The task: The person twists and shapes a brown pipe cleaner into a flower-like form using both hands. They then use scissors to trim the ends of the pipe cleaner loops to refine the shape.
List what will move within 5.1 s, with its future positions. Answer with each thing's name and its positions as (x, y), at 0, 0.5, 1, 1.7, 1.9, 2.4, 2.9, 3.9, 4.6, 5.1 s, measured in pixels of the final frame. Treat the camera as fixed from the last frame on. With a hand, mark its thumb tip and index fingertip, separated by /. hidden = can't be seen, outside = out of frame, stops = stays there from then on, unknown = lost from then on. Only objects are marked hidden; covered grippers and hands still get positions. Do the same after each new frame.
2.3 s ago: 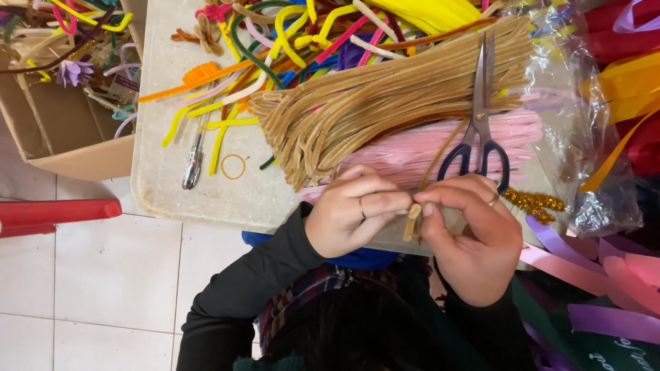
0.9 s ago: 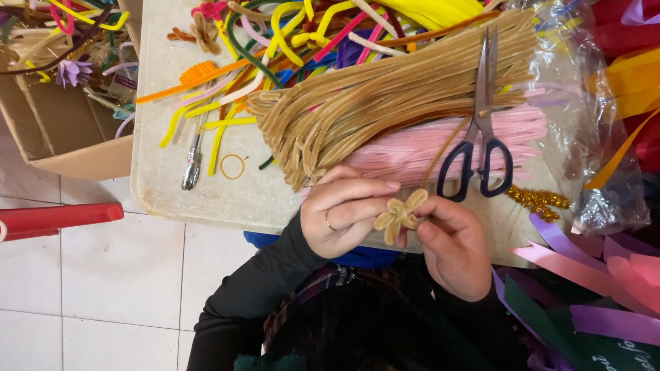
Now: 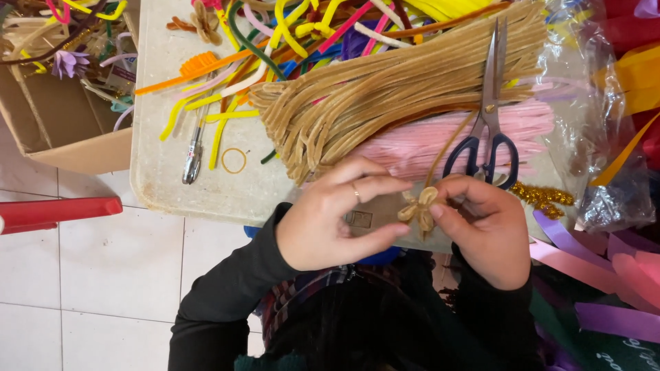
tan pipe cleaner flower: (420, 208) (419, 195) (417, 183) (418, 181) (415, 181) (416, 184) (409, 190) stops
left hand: (405, 231)/(408, 183) (416, 199)/(422, 190) (409, 190)/(408, 173) (399, 187)/(401, 181) (394, 182)/(396, 181) (393, 191)/(400, 184) (401, 205)/(396, 187) (395, 195)/(398, 176) (397, 188)/(399, 171) (403, 192)/(404, 170)
right hand: (430, 204)/(431, 206) (419, 197)/(428, 195) (415, 197)/(424, 176) (416, 187)/(424, 171) (413, 185)/(420, 171) (417, 186)/(420, 177) (407, 196)/(413, 184) (404, 202)/(414, 164) (414, 192)/(417, 168) (421, 186)/(420, 172)

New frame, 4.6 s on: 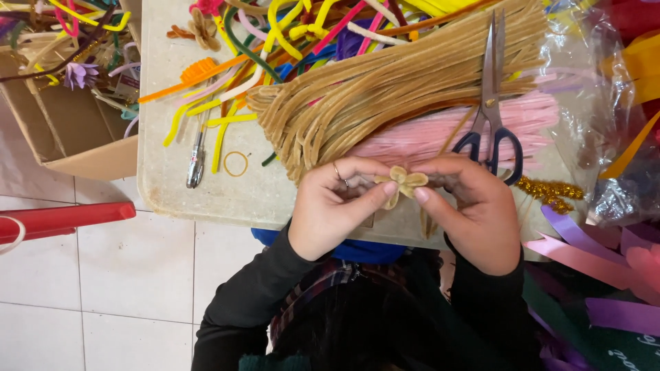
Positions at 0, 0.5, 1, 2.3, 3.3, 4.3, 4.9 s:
tan pipe cleaner flower: (401, 183) (405, 184) (403, 176) (404, 179) (404, 169) (404, 189) (393, 192)
left hand: (394, 187)/(396, 170) (401, 191)/(400, 169) (405, 179)/(400, 167) (405, 185)/(405, 170) (396, 166)/(391, 155) (408, 191)/(404, 173) (407, 198)/(404, 182)
right hand: (412, 191)/(414, 166) (419, 184)/(418, 171) (410, 190)/(413, 187) (405, 192)/(411, 192) (405, 184)/(411, 180) (405, 176)/(412, 165) (401, 187)/(405, 172)

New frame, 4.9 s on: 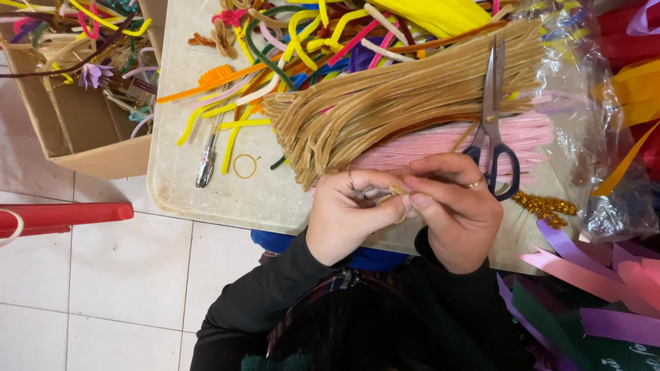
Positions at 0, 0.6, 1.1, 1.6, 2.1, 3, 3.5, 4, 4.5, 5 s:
tan pipe cleaner flower: (400, 198) (414, 180) (404, 173) (419, 182) (414, 183) (415, 183) (406, 198) (401, 193) (401, 178) (407, 188)
left hand: (413, 204)/(410, 188) (418, 190)/(413, 168) (405, 178)/(397, 159) (424, 199)/(412, 169) (420, 188)/(416, 175) (417, 191)/(409, 174) (411, 201)/(408, 186) (413, 198)/(405, 183) (398, 178)/(394, 168) (422, 196)/(412, 180)
right hand: (408, 193)/(412, 179) (425, 184)/(423, 150) (430, 206)/(451, 143) (417, 183)/(420, 181) (421, 179)/(438, 173) (419, 190)/(431, 181) (417, 205)/(423, 178) (408, 188)/(418, 177) (413, 202)/(433, 151) (414, 183)/(419, 170)

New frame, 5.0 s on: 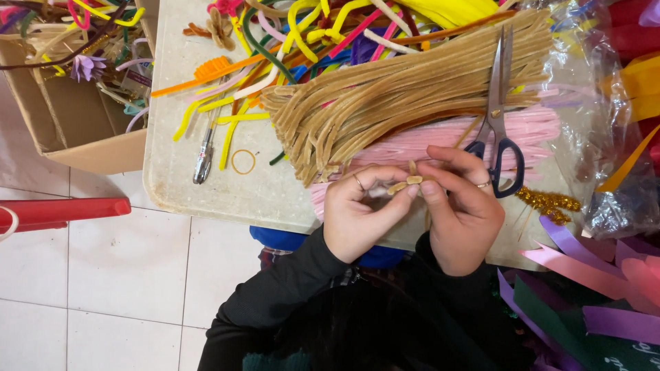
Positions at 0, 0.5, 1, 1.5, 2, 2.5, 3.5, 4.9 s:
tan pipe cleaner flower: (410, 183) (411, 180) (416, 190) (419, 212) (420, 214) (415, 194) (372, 43) (402, 106)
left hand: (425, 192)/(415, 175) (415, 186)/(409, 175) (407, 198)/(402, 156) (405, 201)/(412, 202) (407, 202)/(413, 204) (398, 183)/(403, 184) (361, 38)/(357, 38) (387, 88)/(397, 94)
right hand: (417, 178)/(422, 165) (422, 191)/(443, 146) (424, 188)/(432, 186) (427, 193)/(431, 185) (429, 197)/(430, 189) (480, 189)/(453, 150) (451, 86)/(440, 67) (401, 135)/(410, 123)

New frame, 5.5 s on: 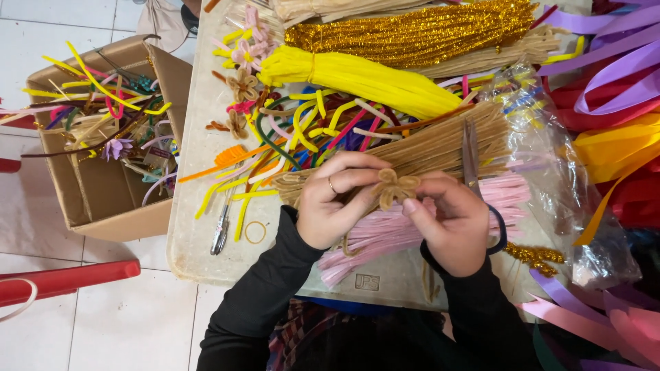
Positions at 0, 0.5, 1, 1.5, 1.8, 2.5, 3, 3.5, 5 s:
tan pipe cleaner flower: (395, 188) (404, 176) (401, 182) (398, 182) (394, 177) (382, 172) (392, 189) (382, 175) (380, 181)
left hand: (386, 182)/(389, 178) (395, 196)/(387, 161) (392, 195)/(395, 180) (386, 182)/(389, 177) (402, 198)/(387, 164) (380, 179)/(372, 165) (391, 197)/(387, 185) (381, 179)/(373, 163) (371, 181)/(377, 177)
right hand: (402, 197)/(408, 190) (409, 183)/(414, 175) (402, 184)/(406, 180) (397, 184)/(403, 182) (398, 182)/(400, 176) (392, 185)/(397, 179) (399, 184)/(402, 182) (394, 189)/(397, 189) (506, 189)/(498, 189)

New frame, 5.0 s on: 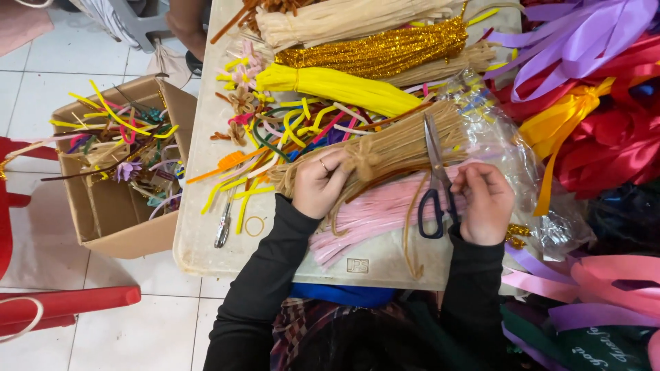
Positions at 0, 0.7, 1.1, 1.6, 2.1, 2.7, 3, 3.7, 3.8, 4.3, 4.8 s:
tan pipe cleaner flower: (362, 159) (338, 151) (341, 142) (323, 130) (352, 144) (374, 153) (373, 153) (372, 154) (371, 157) (382, 165) (387, 169)
short dark brown pipe cleaner: (397, 118) (397, 118) (398, 118) (427, 98) (487, 171) (385, 179) (389, 181) (388, 181) (391, 181) (388, 171) (394, 165)
left hand: (354, 160)/(359, 156) (332, 149)/(337, 145) (336, 152)/(335, 144) (323, 144)/(322, 136) (342, 154)/(340, 143) (366, 156)/(364, 149) (362, 152)/(361, 147) (362, 157)/(362, 152) (359, 155)/(360, 154) (368, 161)/(371, 160) (378, 164)/(380, 159)
right hand: (472, 167)/(466, 168) (451, 97)/(448, 98) (417, 114)/(420, 106) (470, 107)/(469, 100) (505, 172)/(488, 166) (387, 176)/(385, 176) (386, 170)/(382, 171) (392, 172)/(387, 175) (395, 172)/(391, 174) (394, 170)/(390, 171) (400, 180)/(416, 171)

